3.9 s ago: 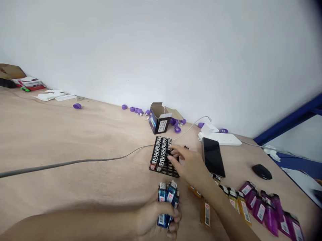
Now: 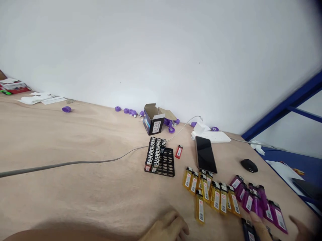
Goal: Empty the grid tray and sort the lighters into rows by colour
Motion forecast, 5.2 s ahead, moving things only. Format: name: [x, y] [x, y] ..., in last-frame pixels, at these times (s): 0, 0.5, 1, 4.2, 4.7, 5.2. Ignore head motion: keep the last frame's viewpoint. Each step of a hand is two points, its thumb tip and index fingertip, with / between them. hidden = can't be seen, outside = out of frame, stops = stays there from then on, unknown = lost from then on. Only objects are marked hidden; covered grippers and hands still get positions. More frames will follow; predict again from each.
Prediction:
pair of green lighters: [164, 144] [163, 144] [168, 140] [136, 195] [134, 191] [134, 191]
left hand: outside/[188, 240] outside outside/[186, 225] unknown

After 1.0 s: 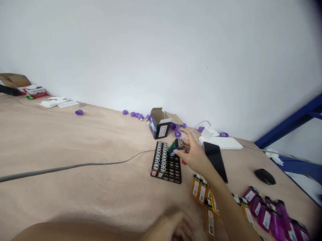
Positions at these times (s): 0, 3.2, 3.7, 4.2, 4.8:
pair of green lighters: [176, 146] [144, 201] [143, 197] stops
right hand: [174, 150]/[177, 130] [154, 191]/[151, 187] [163, 172]/[160, 164] [165, 171]/[161, 162] [166, 170]/[161, 164]

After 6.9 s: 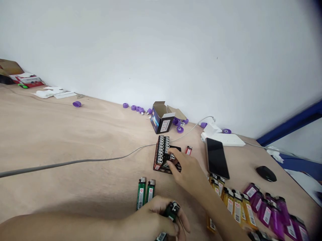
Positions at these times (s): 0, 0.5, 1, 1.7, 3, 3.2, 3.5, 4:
bunch of green lighters: [168, 220] [157, 209] [165, 210] [160, 213] [159, 206] [157, 206] [134, 182] [130, 186]
pair of green lighters: [167, 159] [173, 158] [172, 203] hidden hidden hidden hidden hidden
left hand: [179, 235]/[188, 233] [170, 203]/[173, 201] [171, 184]/[181, 198] [185, 220]/[172, 213] [167, 174]/[176, 200] [177, 193]/[170, 199] [151, 187]/[143, 175] [133, 178]/[133, 162]
right hand: [170, 161]/[165, 152] [178, 160]/[176, 154] [171, 188]/[158, 184] [169, 157]/[165, 147] [165, 183]/[157, 177] [167, 189]/[151, 182] [164, 179]/[155, 166] [151, 196]/[147, 179]

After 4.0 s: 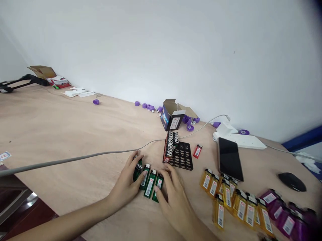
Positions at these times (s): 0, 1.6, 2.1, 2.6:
left hand: [144, 168]/[144, 154] [155, 230]/[163, 221] unknown
right hand: [160, 186]/[157, 171] [182, 153]/[179, 151] [175, 146]/[174, 123] [176, 146]/[175, 123]

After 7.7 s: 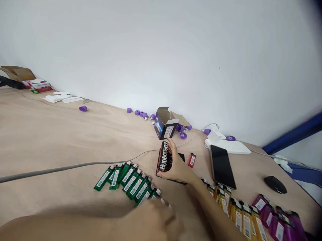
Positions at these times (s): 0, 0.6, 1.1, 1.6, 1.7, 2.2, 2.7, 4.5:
bunch of red lighters: [164, 158] [164, 158] [163, 158] [165, 154] [166, 153] [157, 157] [156, 156] [192, 150]
left hand: [178, 230]/[177, 228] [156, 176]/[165, 155] [156, 176]/[166, 160] [159, 178]/[166, 156] [163, 177]/[160, 147] [167, 169]/[167, 148] [160, 157]/[163, 152] [195, 143]/[192, 141]
right hand: [159, 172]/[168, 137] [159, 172]/[168, 137] [158, 172]/[167, 137] [159, 167]/[167, 135] [161, 167]/[168, 134] [147, 169]/[164, 135] [161, 151]/[164, 142] [195, 154]/[196, 145]

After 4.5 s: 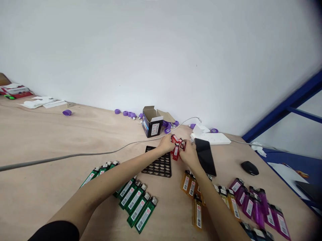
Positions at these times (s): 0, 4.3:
right hand: [180, 148]/[182, 140] [185, 155]/[186, 155]

